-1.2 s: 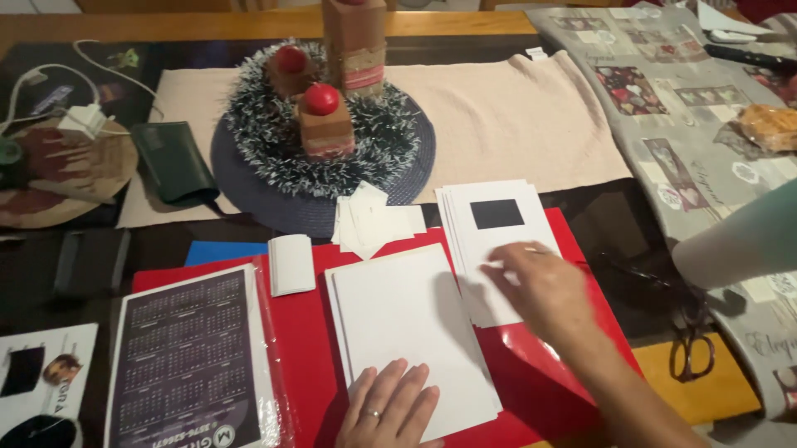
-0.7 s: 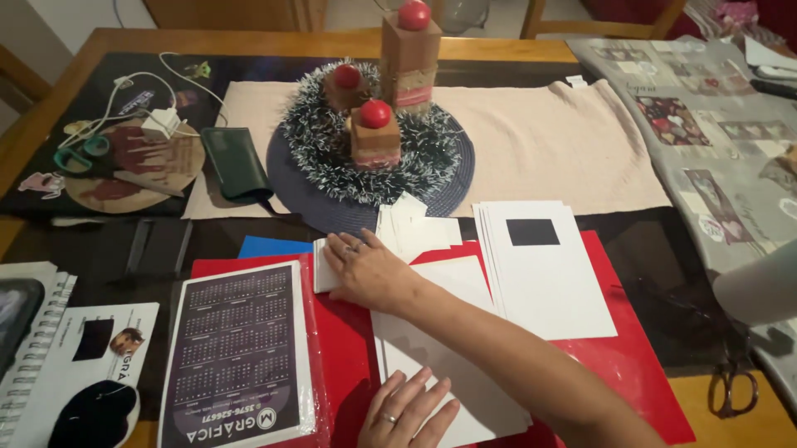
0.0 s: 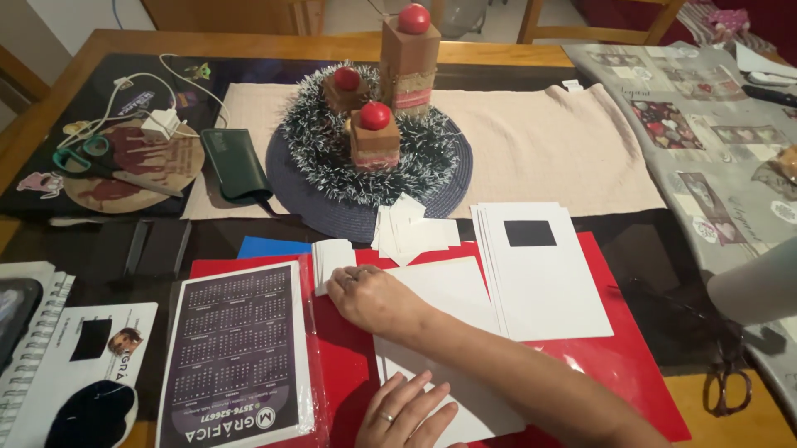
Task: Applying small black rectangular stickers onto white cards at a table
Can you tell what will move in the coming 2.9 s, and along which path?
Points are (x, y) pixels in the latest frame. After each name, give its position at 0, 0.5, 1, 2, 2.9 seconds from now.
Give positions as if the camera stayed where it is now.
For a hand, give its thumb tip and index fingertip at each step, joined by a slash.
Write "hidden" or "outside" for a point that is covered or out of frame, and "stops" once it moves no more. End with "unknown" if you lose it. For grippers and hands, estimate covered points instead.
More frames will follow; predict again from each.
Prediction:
small black sticker with white backing: (336, 261) (370, 260) (412, 259) stops
left hand: (466, 446)/(453, 405) (437, 351)/(432, 321) (418, 280)/(407, 243) (431, 299)/(417, 237) (437, 305)/(411, 237)
right hand: (339, 290)/(340, 291) (404, 240)/(395, 220) (427, 253)/(422, 238) (416, 269)/(414, 258) (417, 272)/(416, 262)

